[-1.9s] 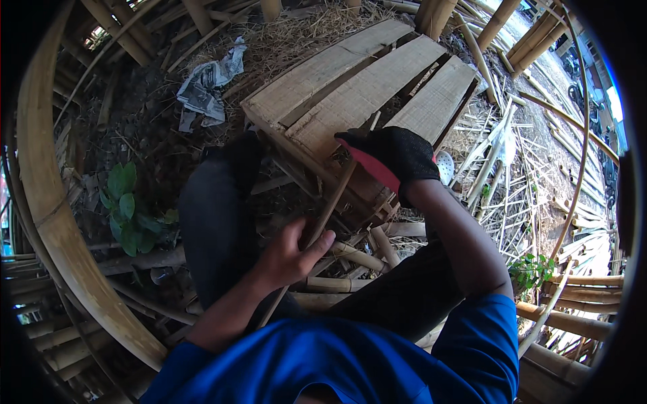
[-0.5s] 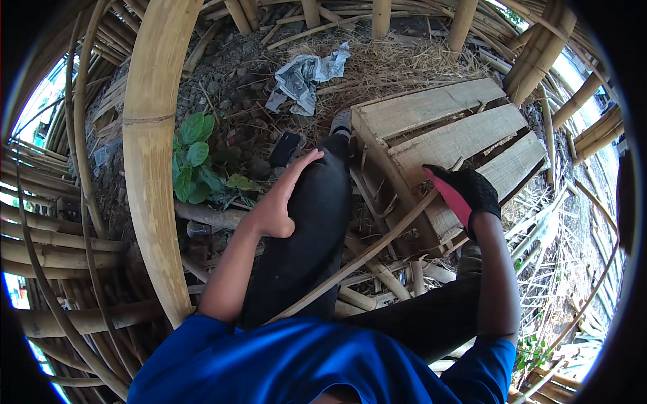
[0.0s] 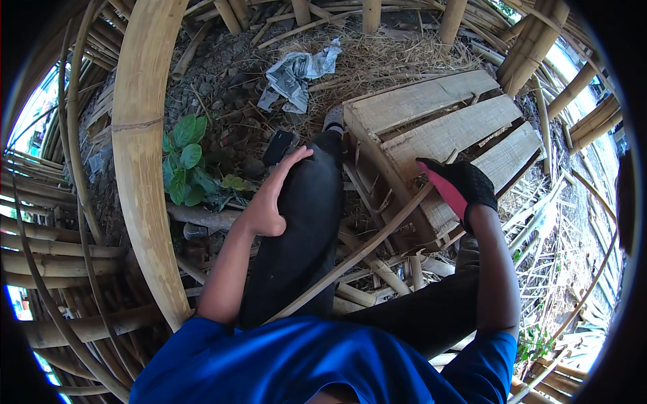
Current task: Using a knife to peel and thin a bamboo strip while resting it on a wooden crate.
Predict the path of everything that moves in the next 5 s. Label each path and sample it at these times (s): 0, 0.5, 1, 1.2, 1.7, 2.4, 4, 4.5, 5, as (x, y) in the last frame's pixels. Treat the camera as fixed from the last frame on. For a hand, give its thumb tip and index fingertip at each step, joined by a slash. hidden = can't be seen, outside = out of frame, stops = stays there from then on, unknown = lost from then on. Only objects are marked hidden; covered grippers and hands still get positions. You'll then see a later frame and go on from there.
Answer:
thin bamboo strip: (368, 247) (368, 247) (370, 245) (373, 243) (376, 240) (377, 240) (383, 232) (384, 234) (394, 227)
small steel knife blade: hidden hidden hidden hidden hidden hidden (450, 157) (440, 165) (458, 152)
left hand: (283, 217)/(305, 146) (281, 216)/(303, 147) (272, 209)/(296, 139) (271, 178)/(273, 101) (337, 193)/(351, 117) (371, 213)/(379, 135) (370, 231)/(368, 256) stops
right hand: (426, 160)/(446, 179) (425, 159)/(442, 180) (427, 160)/(446, 178) (427, 158)/(447, 182) (429, 160)/(447, 179) (430, 160)/(446, 186) (456, 166)/(451, 167) (450, 166)/(446, 163) (453, 158)/(454, 163)

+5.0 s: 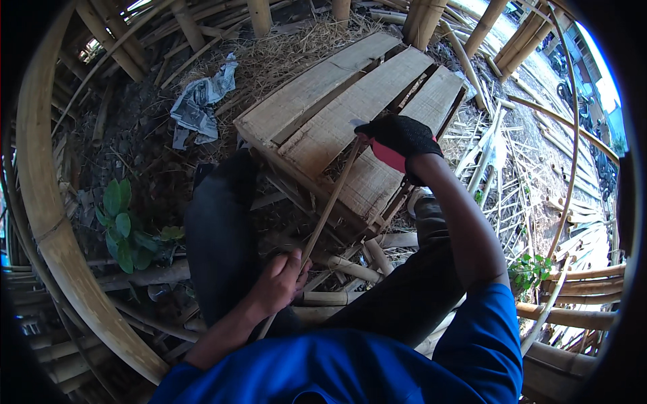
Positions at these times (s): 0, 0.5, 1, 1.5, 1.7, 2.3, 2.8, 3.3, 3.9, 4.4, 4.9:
small steel knife blade: (362, 125) (354, 139) (371, 134) (356, 140) (356, 141) (355, 136) (360, 131) (348, 140) (353, 134) (339, 148) (352, 148)
right hand: (357, 134)/(363, 138) (357, 142)/(365, 151) (380, 144)/(361, 160) (367, 141)/(353, 152) (367, 137)/(357, 137) (366, 145)/(366, 139) (369, 143)/(364, 141) (355, 142)/(360, 145) (351, 139)/(361, 146) (344, 156)/(350, 163) (368, 160)/(370, 157)

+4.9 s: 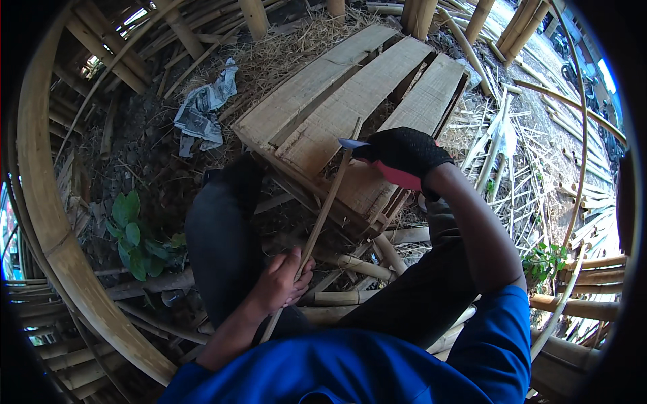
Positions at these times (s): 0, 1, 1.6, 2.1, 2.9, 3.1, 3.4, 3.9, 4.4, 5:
small steel knife blade: (354, 144) (332, 160) (344, 140) (340, 142) (356, 111) (350, 119) (347, 125) (338, 139) (340, 127) (344, 132)
left hand: (298, 242)/(306, 270) (302, 245)/(310, 267) (303, 246)/(314, 270) (301, 245)/(313, 268) (299, 244)/(311, 269) (299, 242)/(310, 268) (298, 242)/(309, 268) (296, 239)/(304, 267) (298, 239)/(304, 269) (297, 240)/(311, 249)
right hand: (371, 155)/(373, 152) (348, 158)/(353, 158) (346, 154)/(363, 160) (345, 155)/(362, 160) (357, 123)/(368, 130) (349, 128)/(369, 134) (345, 138)/(365, 149) (340, 155)/(360, 158) (352, 144)/(357, 158) (355, 165)/(344, 178)

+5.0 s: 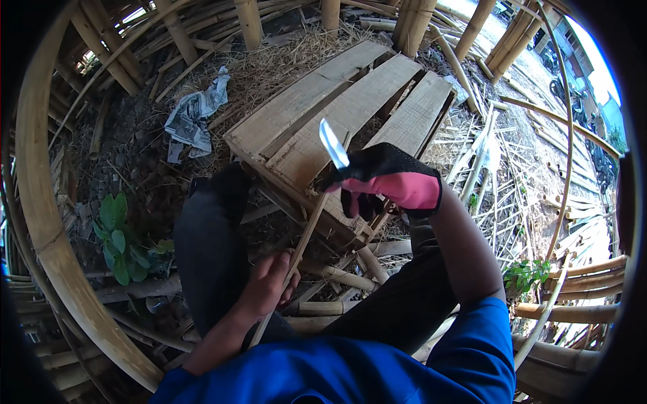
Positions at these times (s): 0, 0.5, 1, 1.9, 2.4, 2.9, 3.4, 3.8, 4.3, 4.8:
small steel knife blade: (336, 147) (298, 241) (299, 228) (291, 223) (282, 225) (286, 243) (287, 242) (286, 246) (278, 248) (287, 251)
left hand: (286, 248)/(299, 258) (282, 248)/(282, 240) (278, 244)/(279, 243) (276, 243)/(280, 253) (280, 250)/(281, 240) (276, 250)/(272, 231) (273, 250)/(272, 231) (272, 250)/(272, 231) (271, 248)/(279, 236) (271, 244)/(272, 230)
right hand: (345, 178)/(333, 190) (311, 234)/(323, 250) (320, 179)/(315, 227) (320, 196)/(303, 176) (310, 220)/(304, 222) (306, 223)/(305, 244) (308, 215)/(298, 236) (305, 222)/(302, 245) (294, 258)/(308, 269) (299, 228)/(296, 256)

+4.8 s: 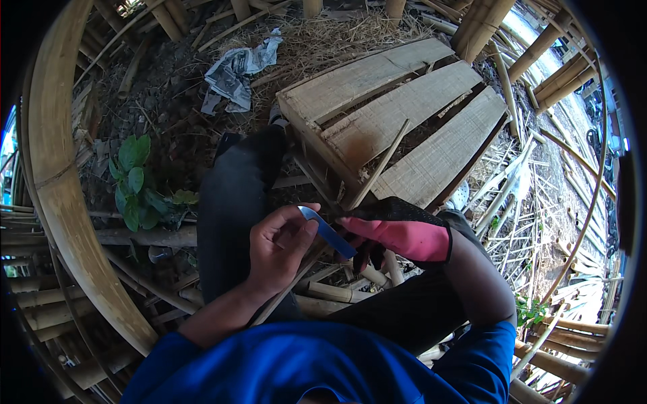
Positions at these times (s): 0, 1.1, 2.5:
small steel knife blade: (329, 232) (326, 219) (377, 147)
left hand: (314, 222)/(316, 206) (322, 225)/(317, 212) (321, 227)/(322, 261)
right hand: (350, 211)/(334, 239) (343, 239)/(336, 242) (399, 158)/(396, 155)

